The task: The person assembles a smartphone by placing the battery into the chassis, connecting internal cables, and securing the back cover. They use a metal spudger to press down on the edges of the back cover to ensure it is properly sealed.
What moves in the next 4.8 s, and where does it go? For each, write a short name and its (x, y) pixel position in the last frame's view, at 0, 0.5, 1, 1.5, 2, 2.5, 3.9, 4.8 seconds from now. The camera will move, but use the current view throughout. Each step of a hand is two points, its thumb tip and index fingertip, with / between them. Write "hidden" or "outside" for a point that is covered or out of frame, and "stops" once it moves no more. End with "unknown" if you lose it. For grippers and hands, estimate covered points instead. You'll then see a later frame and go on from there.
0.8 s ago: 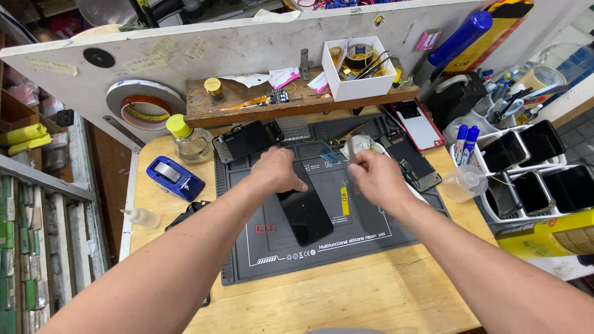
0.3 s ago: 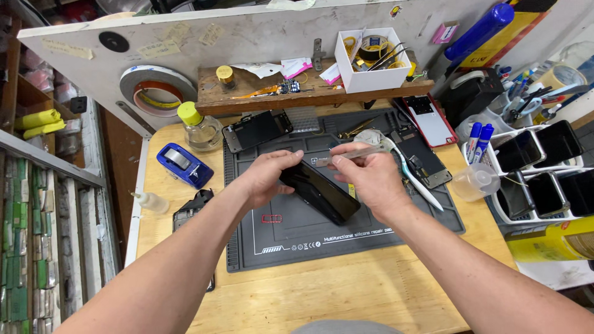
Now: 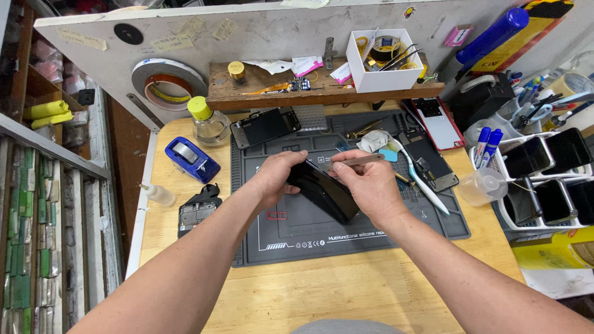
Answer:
black smartphone: (324, 190) (323, 191) (319, 192) (324, 193) (325, 181) (336, 173) (354, 184) (347, 178)
flat metal spudger: (351, 162) (339, 158) (334, 163) (340, 149) (361, 135) (386, 114) (404, 176) (405, 144)
left hand: (305, 152)/(306, 162) (304, 152)/(309, 162) (305, 151)/(310, 163) (303, 153)/(309, 162) (317, 154)/(314, 156) (350, 149)/(337, 146) (381, 164)/(358, 152) (364, 162)/(348, 153)
right hand: (337, 166)/(332, 162) (328, 161)/(324, 157) (322, 165)/(320, 162) (321, 157)/(319, 154) (346, 142)/(346, 141) (363, 121)/(358, 118) (398, 171)/(391, 161) (384, 144)/(373, 134)

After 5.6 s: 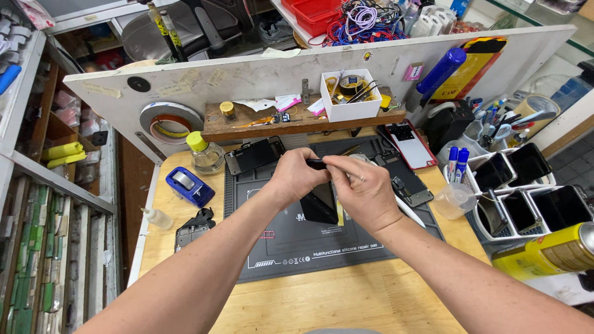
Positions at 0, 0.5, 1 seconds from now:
black smartphone: (318, 193) (321, 197) (330, 201)
flat metal spudger: (342, 171) (358, 154) (377, 149)
left hand: (334, 174)/(322, 170) (339, 179)/(324, 172) (348, 186)/(337, 175)
right hand: (332, 167)/(327, 159) (339, 160)/(336, 156) (358, 159)/(350, 157)

